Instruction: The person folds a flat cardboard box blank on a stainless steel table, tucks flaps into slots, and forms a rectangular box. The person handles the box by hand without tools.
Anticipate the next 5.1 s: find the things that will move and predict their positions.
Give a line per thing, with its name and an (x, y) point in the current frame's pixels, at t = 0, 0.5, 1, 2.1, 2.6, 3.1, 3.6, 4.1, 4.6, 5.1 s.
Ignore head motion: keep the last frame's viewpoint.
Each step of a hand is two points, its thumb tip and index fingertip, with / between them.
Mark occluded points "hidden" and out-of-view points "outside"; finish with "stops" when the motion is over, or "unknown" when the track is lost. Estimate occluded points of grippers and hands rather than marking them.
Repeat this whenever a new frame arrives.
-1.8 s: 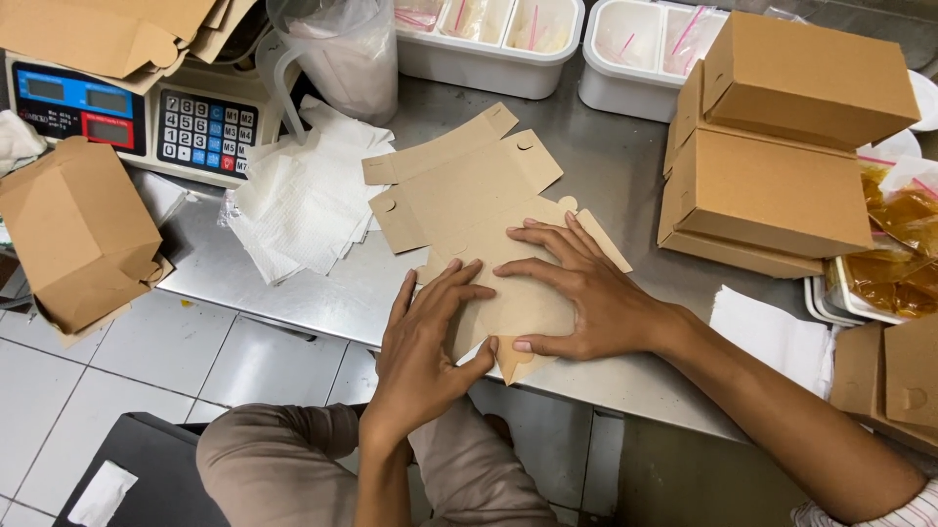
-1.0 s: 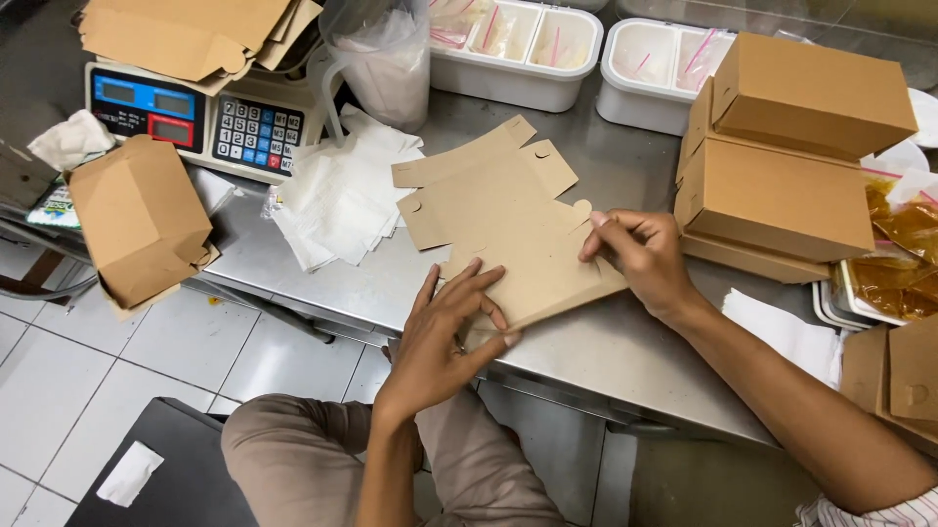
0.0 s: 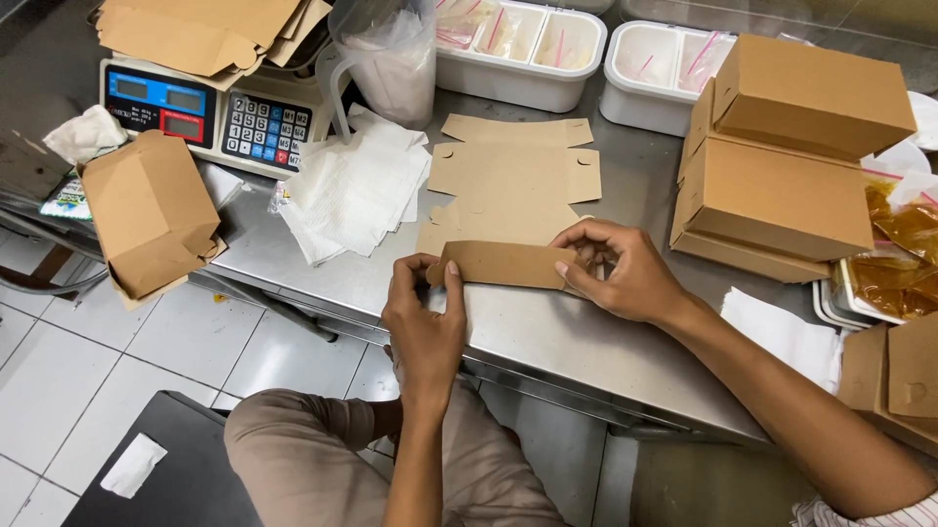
left hand: (450, 266)/(438, 263) (488, 284)/(466, 254) (518, 298)/(504, 243) (581, 336)/(546, 254) stops
right hand: (562, 270)/(555, 252) (564, 258)/(557, 234) (591, 236)/(572, 222) (569, 282)/(539, 222) (567, 252)/(541, 221) (575, 247)/(542, 225) (568, 282)/(536, 231) (562, 280)/(536, 234) (572, 252)/(540, 233) (570, 257)/(539, 234)

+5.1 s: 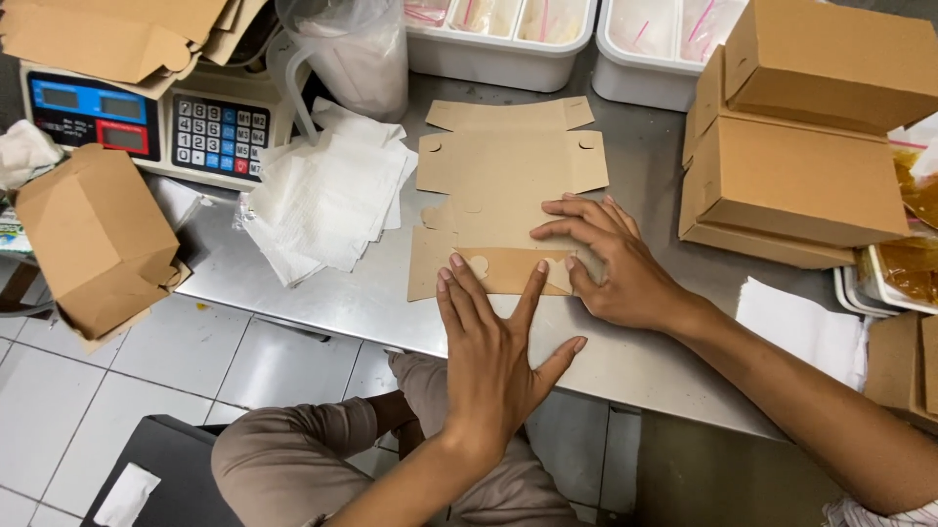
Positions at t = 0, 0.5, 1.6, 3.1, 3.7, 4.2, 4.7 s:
brown cardboard box blank: (509, 202) (509, 202) (509, 202) (511, 202) (511, 203) (534, 207) (546, 216)
left hand: (583, 343)/(548, 257) (583, 343)/(546, 258) (582, 341)/(547, 258) (581, 342)/(545, 259) (581, 340)/(547, 259) (593, 368)/(532, 271) (598, 396)/(562, 324)
right hand: (569, 259)/(533, 237) (573, 290)/(529, 241) (585, 261)/(532, 243) (569, 290)/(528, 245) (569, 264)/(528, 242) (583, 256)/(559, 238) (542, 288)/(543, 239)

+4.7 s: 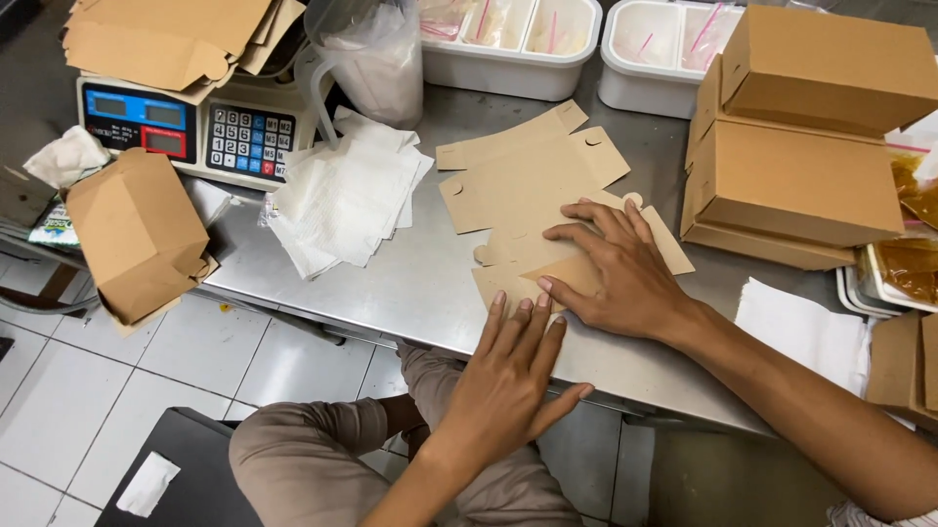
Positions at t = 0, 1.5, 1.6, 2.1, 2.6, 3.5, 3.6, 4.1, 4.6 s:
left hand: (594, 388)/(560, 319) (535, 308)/(522, 234) (529, 298)/(521, 235) (511, 276)/(519, 233) (512, 280)/(521, 236) (519, 286)/(520, 235) (516, 283)/(519, 236) (527, 293)/(522, 238) (520, 288)/(520, 238)

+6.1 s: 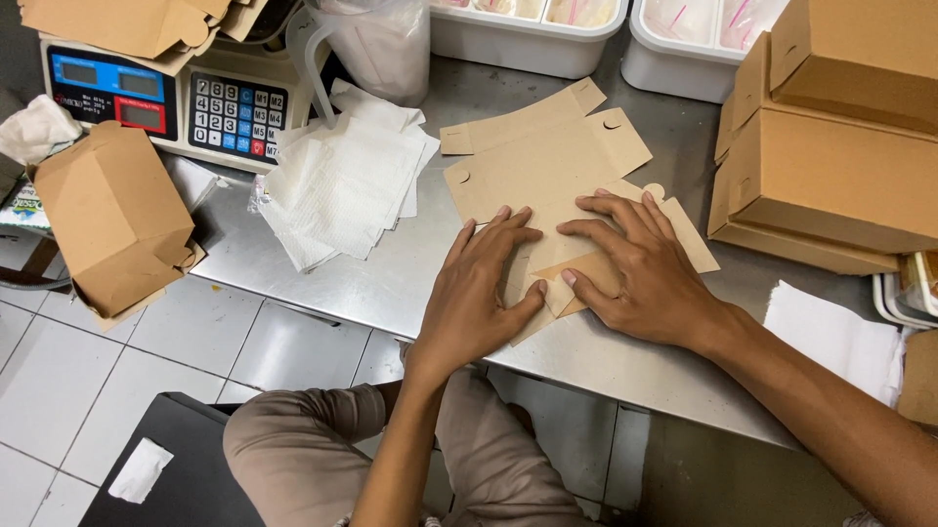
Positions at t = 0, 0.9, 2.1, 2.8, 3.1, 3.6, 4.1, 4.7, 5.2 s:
brown cardboard box blank: (563, 212) (561, 212) (564, 215) (569, 218) (566, 218) (562, 222) (557, 235) (562, 263) (549, 245)
left hand: (546, 291)/(540, 236) (545, 289)/(539, 236) (532, 281)/(542, 239) (575, 342)/(565, 279) (585, 339)/(557, 274) (544, 347)/(568, 311) (543, 343)/(560, 298) (564, 341)/(563, 320) (553, 289)/(555, 274)
right hand: (571, 280)/(561, 234) (572, 281)/(560, 234) (574, 280)/(563, 236) (591, 276)/(585, 275) (597, 267)/(589, 273) (618, 248)/(603, 253) (576, 373)/(572, 327) (609, 302)/(600, 297) (641, 288)/(637, 282)

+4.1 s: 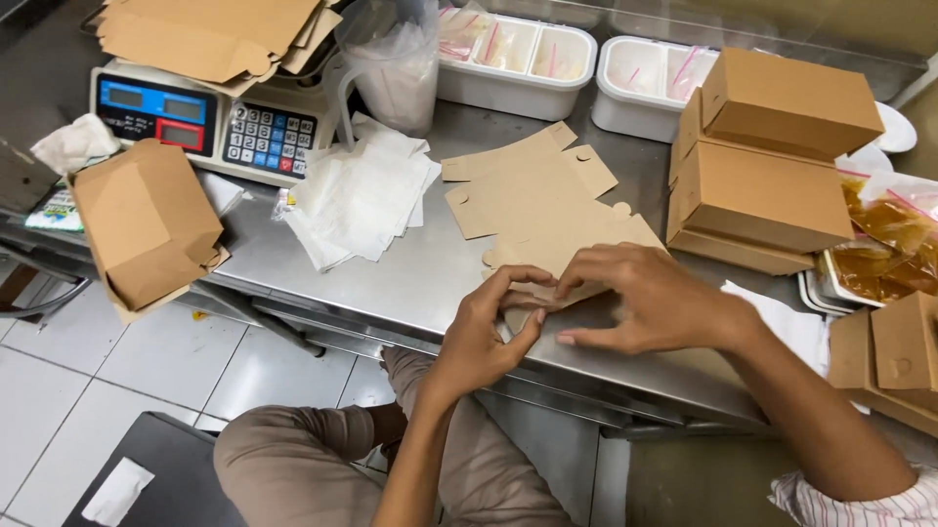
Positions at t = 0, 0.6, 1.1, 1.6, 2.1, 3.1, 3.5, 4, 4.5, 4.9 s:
brown cardboard box blank: (548, 227) (553, 246) (542, 233) (542, 237) (545, 238) (557, 239) (543, 217) (555, 229) (569, 278) (570, 273)
left hand: (538, 317)/(552, 277) (556, 311)/(555, 294) (546, 271)/(547, 262) (553, 280)/(557, 275) (558, 283)/(564, 282) (541, 291)/(540, 283) (449, 284)/(442, 287) (411, 266)/(427, 210) (562, 342)/(546, 348) (556, 338)/(540, 320)
right hand: (566, 339)/(562, 303) (591, 274)/(584, 270) (615, 261)/(612, 256) (566, 283)/(567, 280) (569, 306)/(541, 268) (671, 184)/(655, 194) (677, 220)/(632, 167) (616, 240)/(620, 238) (563, 319)/(560, 307) (567, 317)/(553, 321)

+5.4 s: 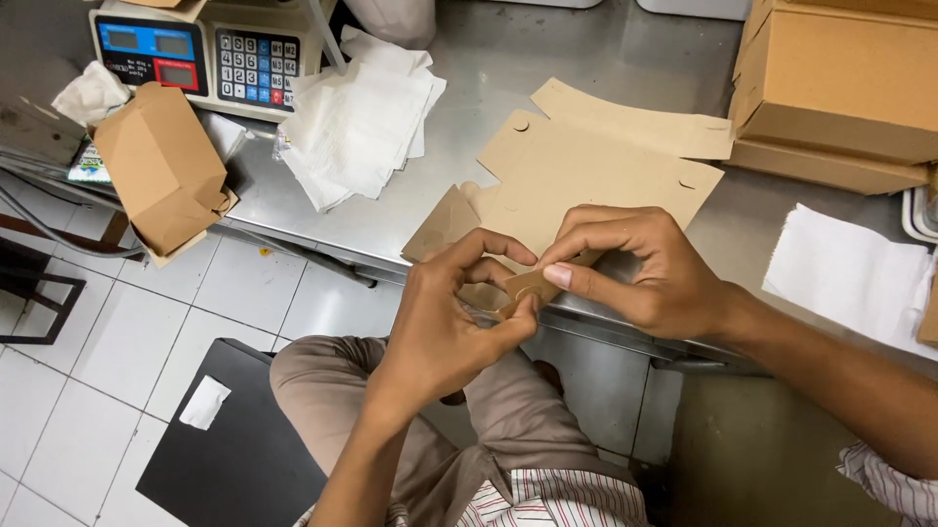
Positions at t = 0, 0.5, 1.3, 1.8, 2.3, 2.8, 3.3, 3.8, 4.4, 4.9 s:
brown cardboard box blank: (572, 205) (574, 196) (577, 175) (595, 168) (516, 152) (472, 216) (493, 200) (502, 197) (542, 173) (558, 186)
left hand: (535, 304)/(534, 268) (531, 297)/(525, 253) (503, 281)/(489, 272) (510, 265)/(506, 261) (526, 266)/(521, 254) (528, 243)/(501, 230) (540, 248)/(522, 222) (540, 236)/(515, 209) (572, 211)/(556, 195) (532, 174)/(536, 184)
right hand: (548, 273)/(534, 279) (564, 251)/(537, 230) (589, 223)/(584, 194) (580, 231)/(576, 206) (538, 259)/(541, 237) (556, 233)/(575, 215) (571, 220)/(595, 214) (599, 203)/(595, 231) (664, 109)/(620, 87) (674, 134)/(654, 104)

